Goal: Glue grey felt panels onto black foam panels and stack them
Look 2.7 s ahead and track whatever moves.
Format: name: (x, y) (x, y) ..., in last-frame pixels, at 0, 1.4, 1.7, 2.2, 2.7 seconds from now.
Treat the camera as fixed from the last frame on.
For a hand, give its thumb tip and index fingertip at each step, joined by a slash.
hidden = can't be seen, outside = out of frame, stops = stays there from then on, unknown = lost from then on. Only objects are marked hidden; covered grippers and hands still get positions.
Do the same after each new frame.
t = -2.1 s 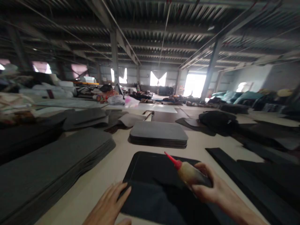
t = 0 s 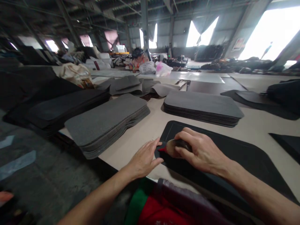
glue bottle with red nozzle: (176, 148) (177, 147) (183, 148) (205, 154) (229, 166)
right hand: (180, 147)/(177, 143) (182, 144)/(178, 142) (186, 144)/(182, 142) (207, 149)/(204, 147) (236, 163)/(229, 157)

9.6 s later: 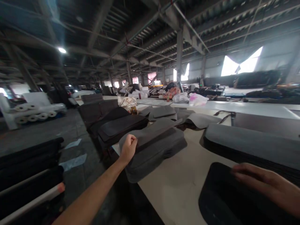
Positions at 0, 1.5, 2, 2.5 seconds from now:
grey felt panel: (152, 133) (160, 163) (264, 215) outside
left hand: (137, 138)/(136, 140) (132, 176)/(129, 174) (178, 164)/(175, 158) (226, 174)/(214, 156)
right hand: (237, 175)/(238, 171) (207, 137)/(205, 137) outside unknown

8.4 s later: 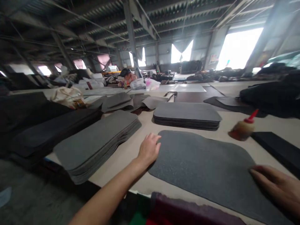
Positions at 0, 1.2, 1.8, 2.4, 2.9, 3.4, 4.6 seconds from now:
grey felt panel: (206, 167) (196, 165) (195, 167) (194, 164) (195, 164) (198, 165) (201, 116)
left hand: (159, 144)/(162, 139) (177, 150)/(173, 140) (177, 150)/(173, 140) (169, 141)/(163, 132) (189, 148)/(184, 138) (164, 154)/(163, 144) (150, 121)/(151, 125)

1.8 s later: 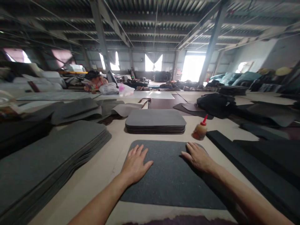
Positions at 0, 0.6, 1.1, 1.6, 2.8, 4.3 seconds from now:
grey felt panel: (169, 174) (168, 171) (169, 170) (171, 172) (168, 124) (155, 116)
black foam panel: hidden hidden hidden hidden (170, 148) (155, 126)
left hand: (151, 161)/(146, 149) (142, 152)/(136, 143) (162, 156)/(158, 145) (137, 169)/(136, 157) (115, 136)/(118, 139) (128, 125)/(134, 119)
right hand: (180, 154)/(183, 145) (190, 153)/(195, 145) (171, 155)/(175, 145) (215, 167)/(213, 156) unknown

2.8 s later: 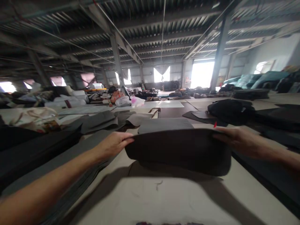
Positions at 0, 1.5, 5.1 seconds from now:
grey felt panel: (176, 131) (165, 124) (166, 126)
black foam panel: (178, 152) (165, 134) hidden
left hand: (133, 140)/(135, 143) (141, 133)/(146, 127) unknown

